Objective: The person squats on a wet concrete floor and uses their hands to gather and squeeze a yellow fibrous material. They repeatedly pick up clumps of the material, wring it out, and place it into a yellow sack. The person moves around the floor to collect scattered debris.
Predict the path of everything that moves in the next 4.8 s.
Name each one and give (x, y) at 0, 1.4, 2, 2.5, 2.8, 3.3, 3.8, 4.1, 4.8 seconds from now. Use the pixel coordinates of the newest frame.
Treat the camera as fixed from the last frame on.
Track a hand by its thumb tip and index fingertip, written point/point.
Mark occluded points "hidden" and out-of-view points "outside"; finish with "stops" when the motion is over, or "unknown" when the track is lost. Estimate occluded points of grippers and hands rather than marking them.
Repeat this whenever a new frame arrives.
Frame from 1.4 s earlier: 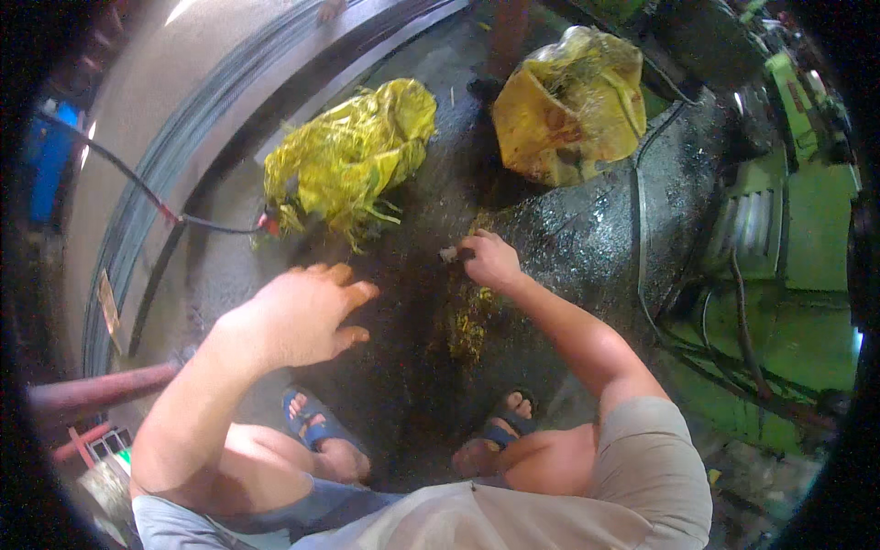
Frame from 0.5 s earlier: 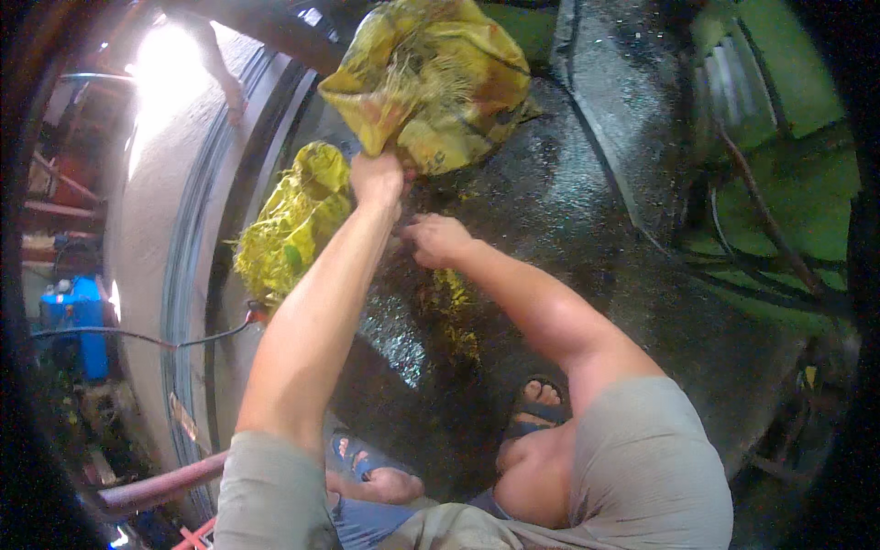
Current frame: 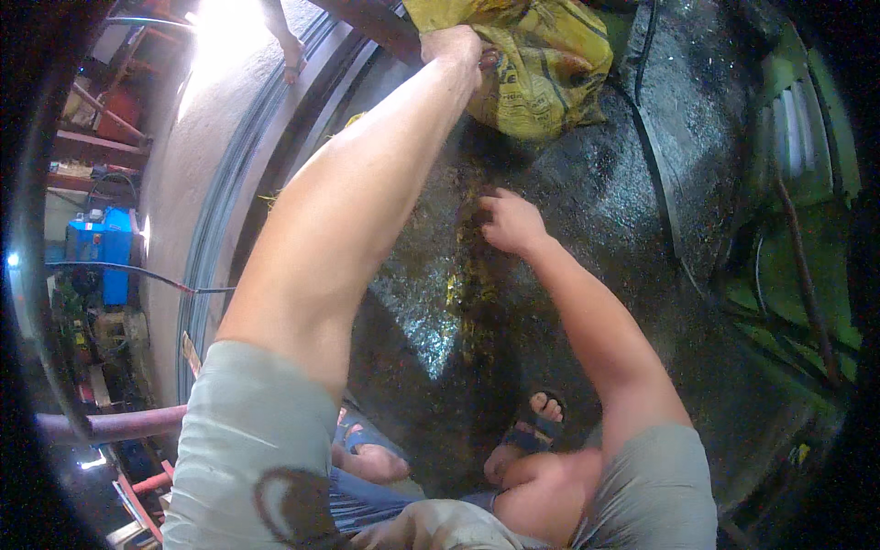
large stained yellow woven sack: (529, 62) (492, 84) stops
dark dirty rag: (484, 209) (608, 164) (628, 167) (637, 209) (580, 216) (504, 211) (480, 238) (486, 242) (473, 274)
left hand: (460, 31)/(458, 24) (351, 346)/(359, 311) (339, 343)/(351, 308) (329, 352)/(341, 317) (327, 362)/(336, 326) (321, 370)/(328, 334) (316, 369)/(324, 333) (319, 370)/(327, 334) (323, 371)/(330, 335)
right hand: (490, 227)/(483, 206) (611, 169)/(610, 158) (631, 162)/(636, 151) (650, 208)/(644, 189) (589, 206)/(582, 194) (504, 208)/(508, 190) (493, 237)/(478, 224) (500, 244)/(486, 230) (486, 277)/(474, 263)

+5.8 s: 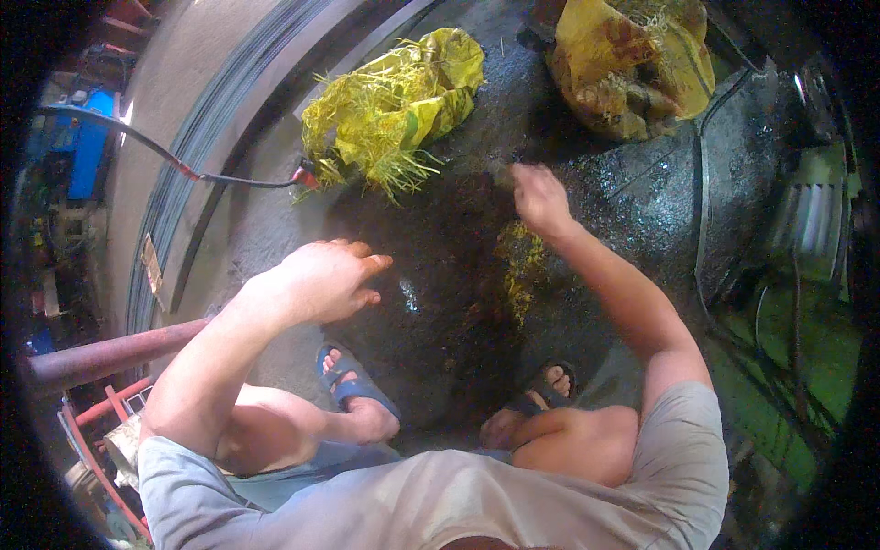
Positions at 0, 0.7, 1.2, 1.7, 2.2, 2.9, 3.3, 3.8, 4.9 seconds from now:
small frayed bright yellow sack: (392, 107) (392, 107) (392, 107) (392, 107) (392, 98) (341, 66) (377, 131) (378, 145) (426, 114)
dark dirty rag: (507, 175) (526, 121) (524, 137) (446, 160) (445, 165) (544, 121) (475, 159) (531, 245) (598, 318)
left hand: (369, 301)/(382, 262) (380, 294)/(391, 260) (397, 256)/(410, 208) (405, 145)/(365, 112) (438, 181)/(413, 144) (299, 59)/(294, 58) (385, 90)/(377, 75) (384, 203)/(400, 166) (314, 244)/(339, 208)
right hand: (523, 186)/(513, 167) (522, 131)/(530, 126) (531, 152)/(524, 133) (458, 177)/(443, 164) (452, 187)/(443, 182) (542, 130)/(541, 113) (489, 169)/(469, 160) (551, 267)/(530, 252) (598, 324)/(604, 304)

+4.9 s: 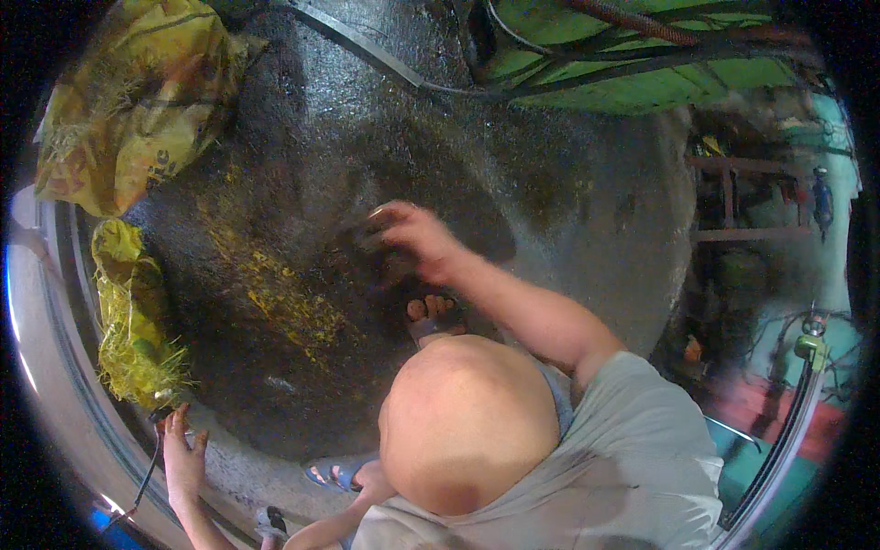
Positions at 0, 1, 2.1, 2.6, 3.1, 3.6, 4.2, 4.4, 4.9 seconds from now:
dark dirty rag: (377, 236) (561, 192) (406, 109) (304, 34) outside (428, 8) outside (374, 51) (341, 148)
left hand: (201, 440)/(183, 406) (201, 422)/(183, 394) (213, 430)/(193, 403) (228, 439)/(209, 417) (254, 497)/(234, 481) (252, 477)/(232, 459) (232, 457)/(211, 428) (228, 459)/(207, 427) (242, 481)/(217, 448)
right hand: (381, 241)/(367, 221) (569, 189)/(573, 178) (418, 108)/(405, 88) (328, 37)/(307, 23) outside outside/(432, 3) outside (407, 43)/(374, 32) (359, 150)/(342, 141)

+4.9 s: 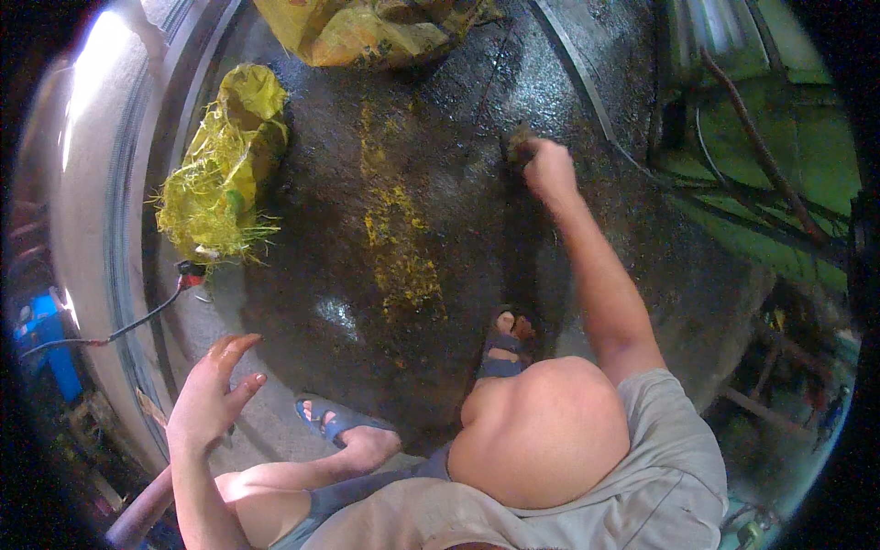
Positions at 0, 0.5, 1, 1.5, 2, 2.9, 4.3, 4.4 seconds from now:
dark dirty rag: (521, 148) (548, 172) (634, 238) (559, 162) (521, 172) (439, 172) hidden hidden
left hand: (260, 385)/(252, 340) (242, 384)/(242, 338) (248, 372)/(252, 331) (473, 224)/(473, 197) (516, 197)/(508, 143) (399, 159)/(419, 141) unknown
right hand: (536, 160)/(525, 144) (569, 182)/(551, 157) (636, 252)/(634, 229) (563, 179)/(557, 149) (547, 180)/(527, 155) (470, 189)/(479, 160) outside unknown

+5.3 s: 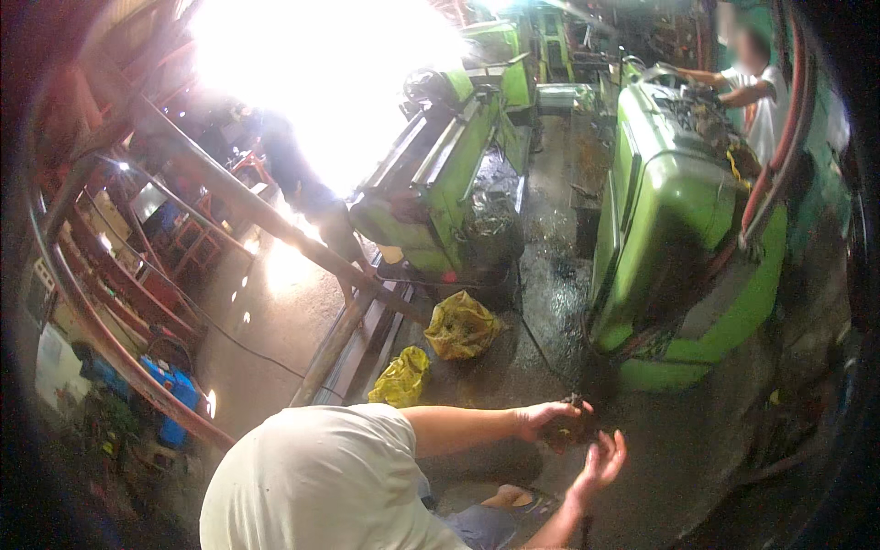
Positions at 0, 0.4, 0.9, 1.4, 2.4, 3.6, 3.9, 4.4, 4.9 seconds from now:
dark dirty rag: (565, 426) (600, 404) (638, 397) (670, 405) (786, 367) (827, 230) (816, 198) (782, 152) (752, 118)
left hand: (577, 410)/(590, 410) (624, 391)/(631, 392) (652, 382)/(656, 396) (675, 387)/(674, 405) (795, 351)/(796, 353) (827, 216)/(828, 219) (814, 186)/(816, 191) (778, 141)/(778, 143) (748, 109)/(747, 109)
right hand: (593, 448)/(617, 433) (657, 437)/(672, 423) (672, 388)/(684, 370) (674, 411)/(691, 394) (822, 378)/(820, 372) (829, 260)/(823, 259) (836, 244)/(833, 241) (840, 278)/(837, 280) (843, 254)/(841, 259)

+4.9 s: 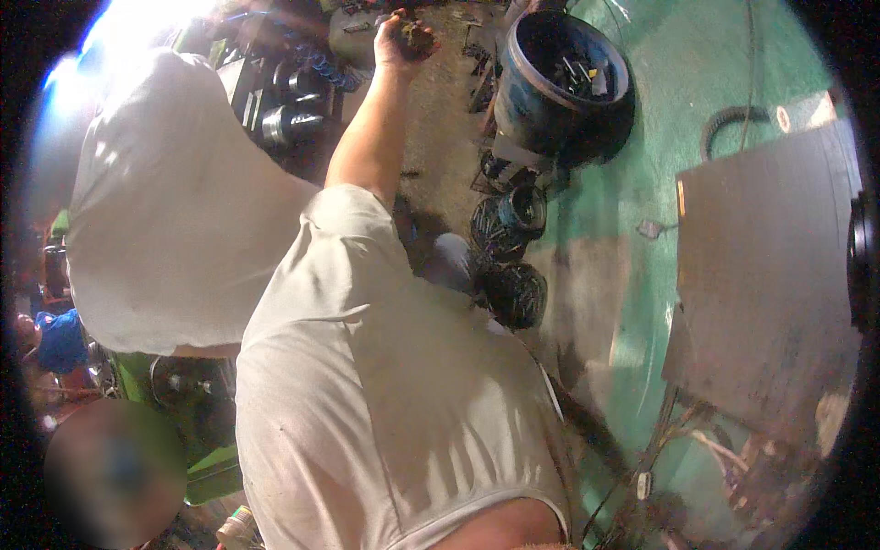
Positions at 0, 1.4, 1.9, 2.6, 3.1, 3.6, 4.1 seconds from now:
dark dirty rag: (413, 37) outside (295, 12) (286, 26) (305, 16) (317, 14) (303, 7)
left hand: (393, 17)/(402, 12) outside (283, 7)/(282, 12) (274, 24)/(270, 32) (290, 17)/(284, 30) (300, 20)/(295, 34) (294, 6)/(287, 18)
right hand: (580, 409)/(574, 408) outside outside outside outside outside outside

